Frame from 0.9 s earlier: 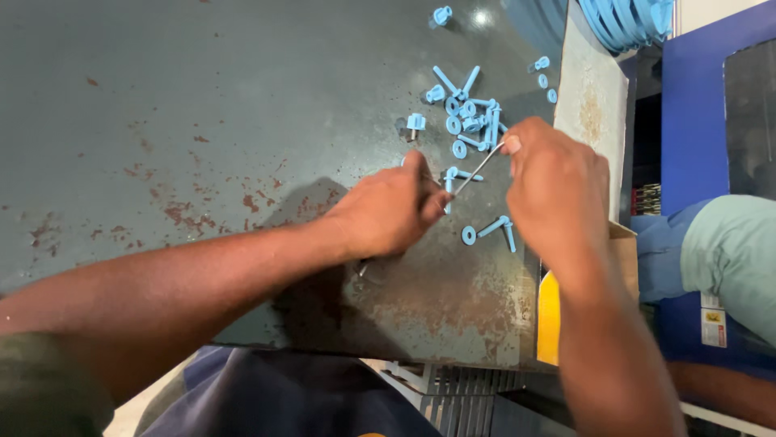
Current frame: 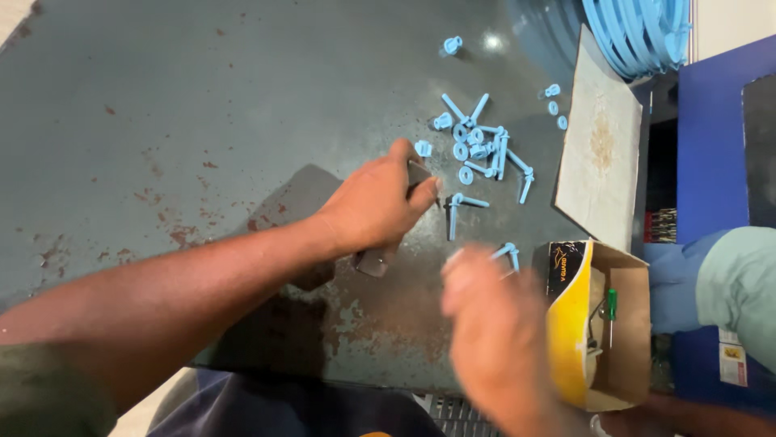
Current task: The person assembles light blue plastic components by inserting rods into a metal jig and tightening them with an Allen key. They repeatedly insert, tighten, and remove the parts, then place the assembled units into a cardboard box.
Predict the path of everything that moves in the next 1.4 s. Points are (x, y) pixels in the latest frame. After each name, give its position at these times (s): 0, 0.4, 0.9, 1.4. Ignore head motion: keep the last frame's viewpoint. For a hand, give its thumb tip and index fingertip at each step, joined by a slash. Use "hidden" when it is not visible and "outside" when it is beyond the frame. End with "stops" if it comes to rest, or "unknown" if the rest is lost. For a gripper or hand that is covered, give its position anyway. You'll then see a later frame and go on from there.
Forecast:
metal Allen key: (467, 187) (464, 185) (442, 227) (422, 227)
slotted metal jig block: (395, 223) (395, 246) (386, 255) (393, 220)
left hand: (436, 188)/(409, 163) (443, 209)/(420, 189) (438, 207)/(416, 195) (438, 178)/(417, 167)
right hand: (469, 277)/(455, 272) (509, 165)/(495, 160) (457, 204)/(444, 206) (429, 271)/(427, 271)

